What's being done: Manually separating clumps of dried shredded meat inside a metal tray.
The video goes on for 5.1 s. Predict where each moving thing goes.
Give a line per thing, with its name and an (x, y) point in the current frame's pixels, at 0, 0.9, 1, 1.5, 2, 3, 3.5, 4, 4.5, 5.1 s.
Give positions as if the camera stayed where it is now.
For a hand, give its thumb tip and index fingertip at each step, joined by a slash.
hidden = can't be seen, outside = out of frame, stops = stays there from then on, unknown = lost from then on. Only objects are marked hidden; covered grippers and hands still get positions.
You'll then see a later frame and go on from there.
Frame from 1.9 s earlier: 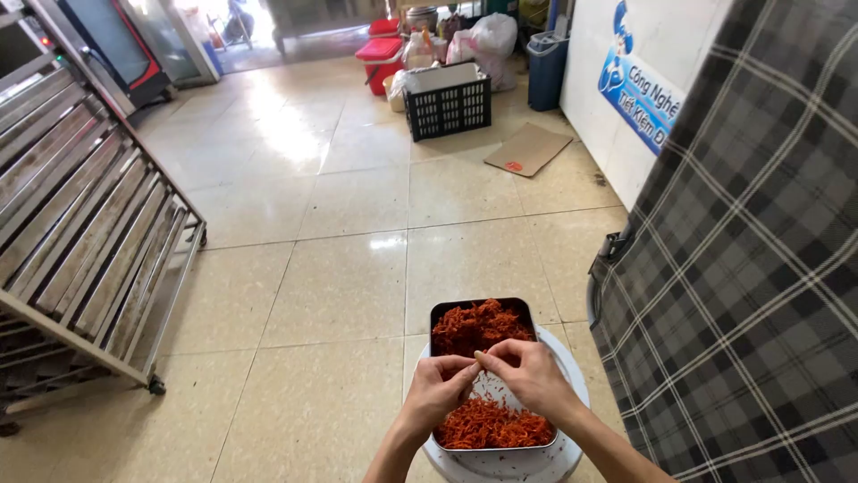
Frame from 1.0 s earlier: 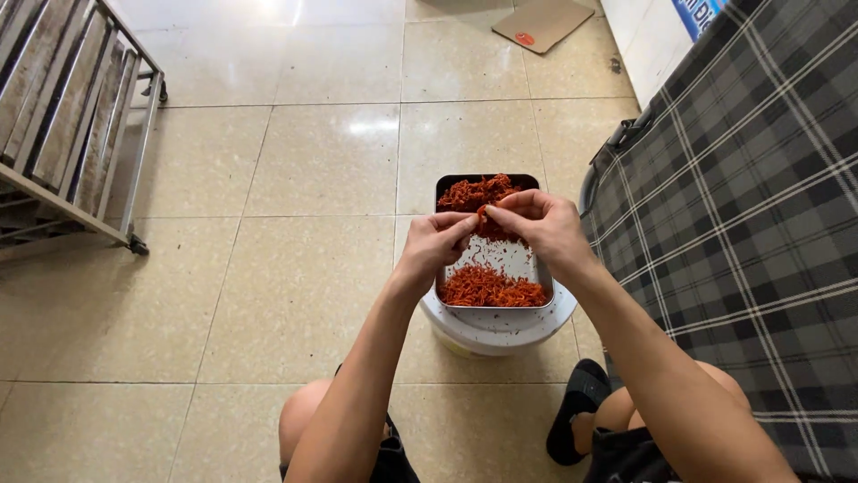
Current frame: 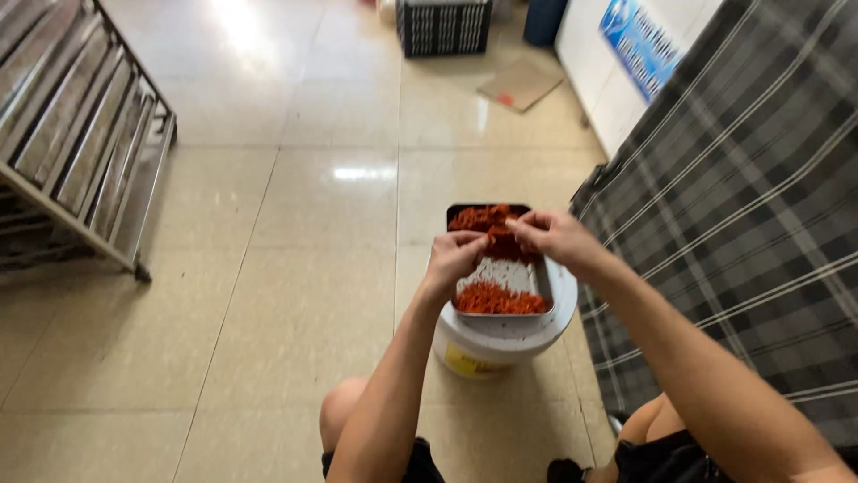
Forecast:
clump of red dried shredded meat: (495, 235) (500, 237) (498, 236) (503, 239) (509, 247) (501, 236) (504, 237) (504, 238) (505, 244) (493, 234)
left hand: (486, 239)/(489, 242) (492, 240)/(496, 244) (489, 239)/(494, 243) (500, 241)/(505, 246) (503, 245)/(509, 248) (491, 238)/(494, 239) (499, 241)/(500, 242) (499, 240)/(500, 240) (502, 246)/(505, 243) (483, 236)/(484, 236)

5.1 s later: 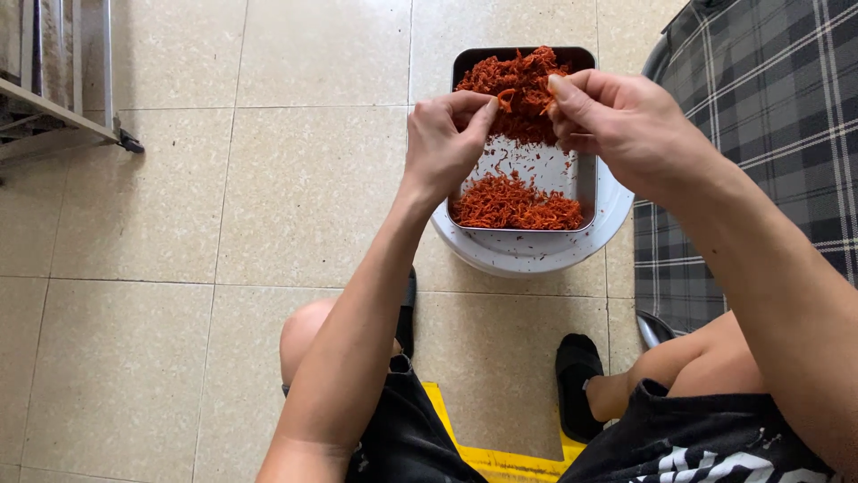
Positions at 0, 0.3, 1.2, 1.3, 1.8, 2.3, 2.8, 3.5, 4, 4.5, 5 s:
clump of red dried shredded meat: (509, 101) (522, 104) (525, 108) (517, 101) (528, 114) (512, 103) (526, 113) (523, 117) (518, 133) (510, 176) (487, 146)
left hand: (495, 104)/(497, 102) (509, 108)/(512, 107) (514, 112)/(518, 108) (506, 107)/(508, 106) (523, 116)/(528, 112) (500, 109)/(502, 107) (523, 114)/(529, 118) (516, 116)/(517, 115) (506, 133)/(508, 136) (506, 183)/(498, 177) (485, 81)/(524, 100)
right hand: (558, 89)/(547, 109) (546, 106)/(539, 98) (540, 100)/(534, 119) (549, 92)/(542, 113) (535, 105)/(530, 121) (558, 88)/(551, 90) (532, 104)/(531, 108) (526, 106)/(530, 121) (538, 134)/(539, 123) (533, 153)/(531, 139) (509, 147)/(509, 138)

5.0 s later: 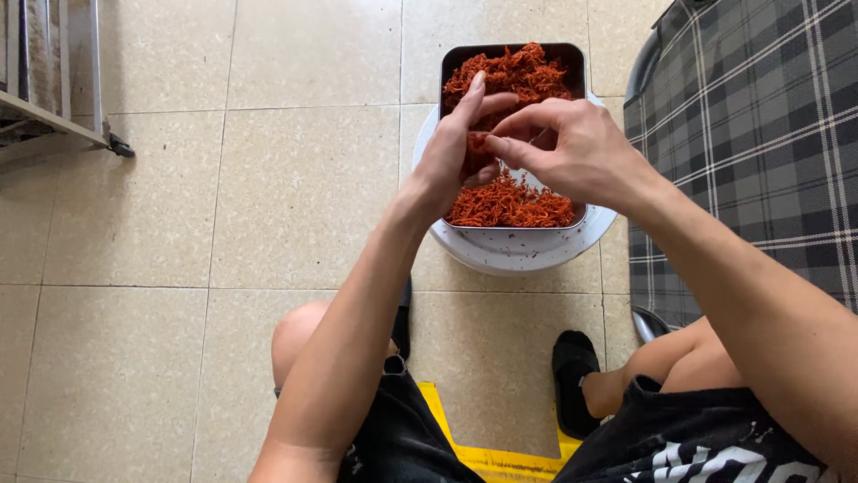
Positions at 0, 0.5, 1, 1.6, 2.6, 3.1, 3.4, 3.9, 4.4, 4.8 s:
clump of red dried shredded meat: (477, 145) (487, 141) (496, 134) (471, 123) (525, 110) (515, 98) (518, 105) (522, 106) (511, 93) (454, 111)
left hand: (474, 81)/(514, 99) (481, 80)/(527, 108) (496, 86)/(522, 105) (464, 70)/(504, 88) (518, 124)/(522, 113) (501, 109)/(511, 97) (508, 113)/(514, 100) (513, 120)/(515, 107) (494, 103)/(497, 98) (463, 83)/(475, 81)
right hand: (499, 145)/(500, 137) (501, 131)/(511, 137) (510, 110)/(509, 127) (525, 127)/(529, 127) (529, 91)/(528, 96) (537, 86)/(534, 102) (525, 95)/(525, 93) (526, 85)/(529, 94) (533, 80)/(528, 98) (516, 121)/(523, 127)

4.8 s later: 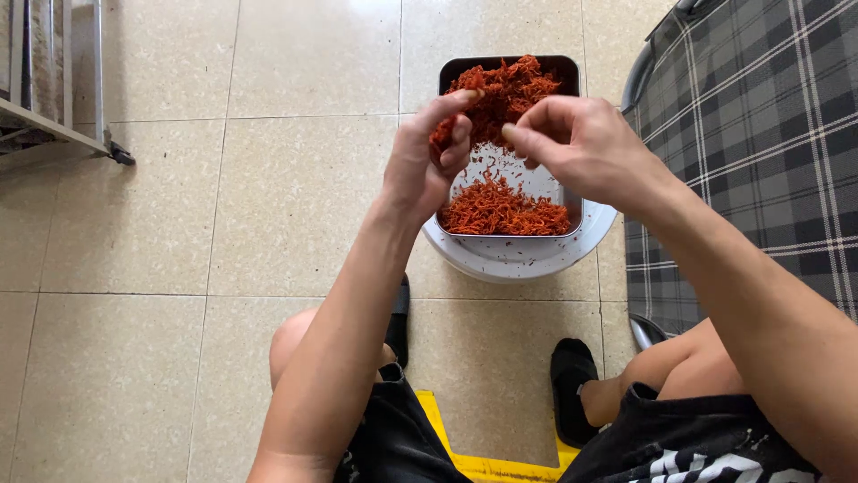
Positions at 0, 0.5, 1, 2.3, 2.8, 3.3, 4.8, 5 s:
clump of red dried shredded meat: (453, 123) (497, 114) (516, 123) (518, 130) (504, 130) (518, 124) (518, 127) (518, 118)
left hand: (462, 97)/(473, 96) (484, 115)/(491, 103) (505, 128)/(514, 121) (506, 140)/(505, 132) (493, 126)/(488, 121) (503, 136)/(500, 128) (507, 142)/(512, 133) (504, 139)/(505, 129)
right hand: (513, 134)/(520, 141) (515, 143)/(511, 140) (520, 108)/(520, 115) (521, 117)/(527, 125) (526, 127)/(529, 128) (527, 109)/(532, 120) (522, 109)/(522, 116) (526, 104)/(523, 120)

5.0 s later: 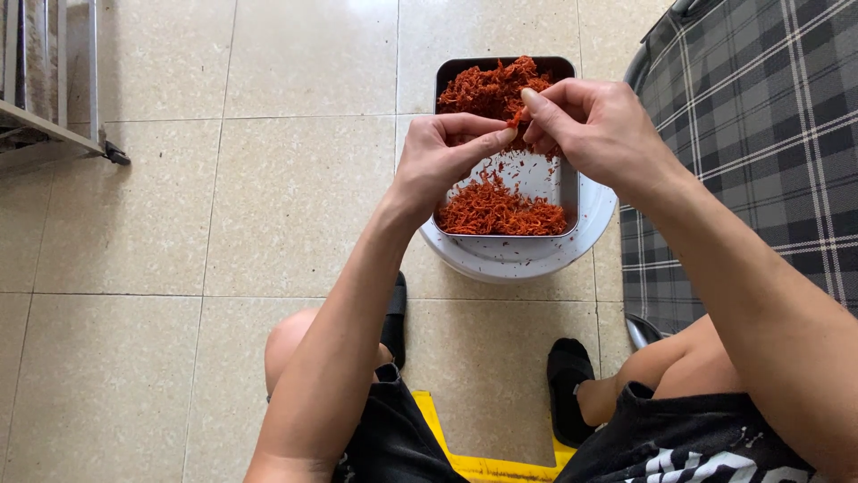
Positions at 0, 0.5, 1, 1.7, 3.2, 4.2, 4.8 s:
clump of red dried shredded meat: (519, 118) (517, 117) (513, 114) (513, 118) (508, 125) (515, 125) (509, 137)
left hand: (505, 139)/(506, 129) (505, 136)/(507, 131) (491, 123)/(497, 121) (495, 126)/(501, 123) (498, 125)/(512, 140) (500, 132)/(512, 132) (503, 142)/(507, 135)
right hand: (527, 104)/(525, 120) (526, 107)/(530, 120) (533, 101)/(533, 115) (525, 108)/(527, 119) (517, 119)/(519, 119) (519, 119)/(521, 126) (510, 130)/(517, 136)

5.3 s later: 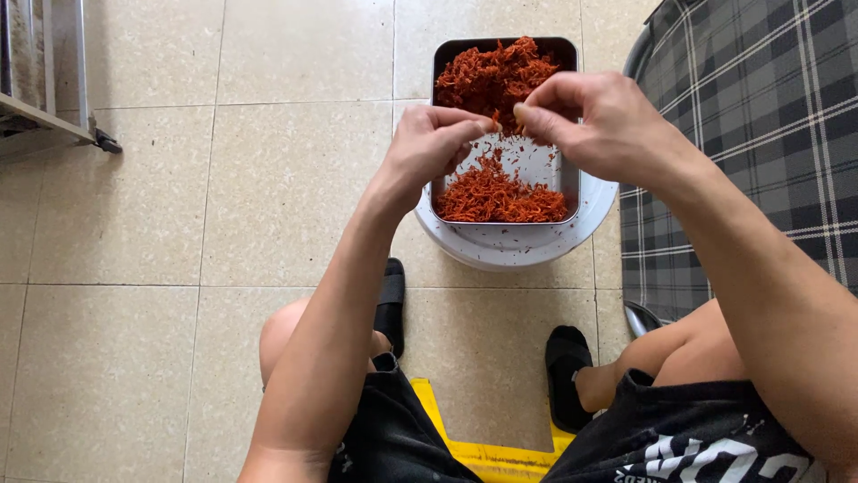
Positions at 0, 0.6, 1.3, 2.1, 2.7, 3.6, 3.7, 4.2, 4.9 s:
clump of red dried shredded meat: (501, 126) (506, 160) (484, 152) (472, 132) (481, 136) (521, 109) (521, 107) (508, 103) (509, 106)
left hand: (482, 122)/(491, 124) (498, 164)/(487, 171) (463, 90)/(516, 129) (451, 86)/(496, 97) (456, 83)/(508, 96) (507, 118)/(517, 113) (509, 121)/(516, 116) (494, 108)/(507, 109) (502, 106)/(510, 124)
right hand: (523, 115)/(529, 113) (521, 161)/(514, 147) (493, 139)/(496, 122) (501, 146)/(508, 127) (495, 150)/(495, 132) (530, 88)/(537, 91) (527, 90)/(534, 95) (516, 103)/(519, 98) (514, 96)/(521, 98)

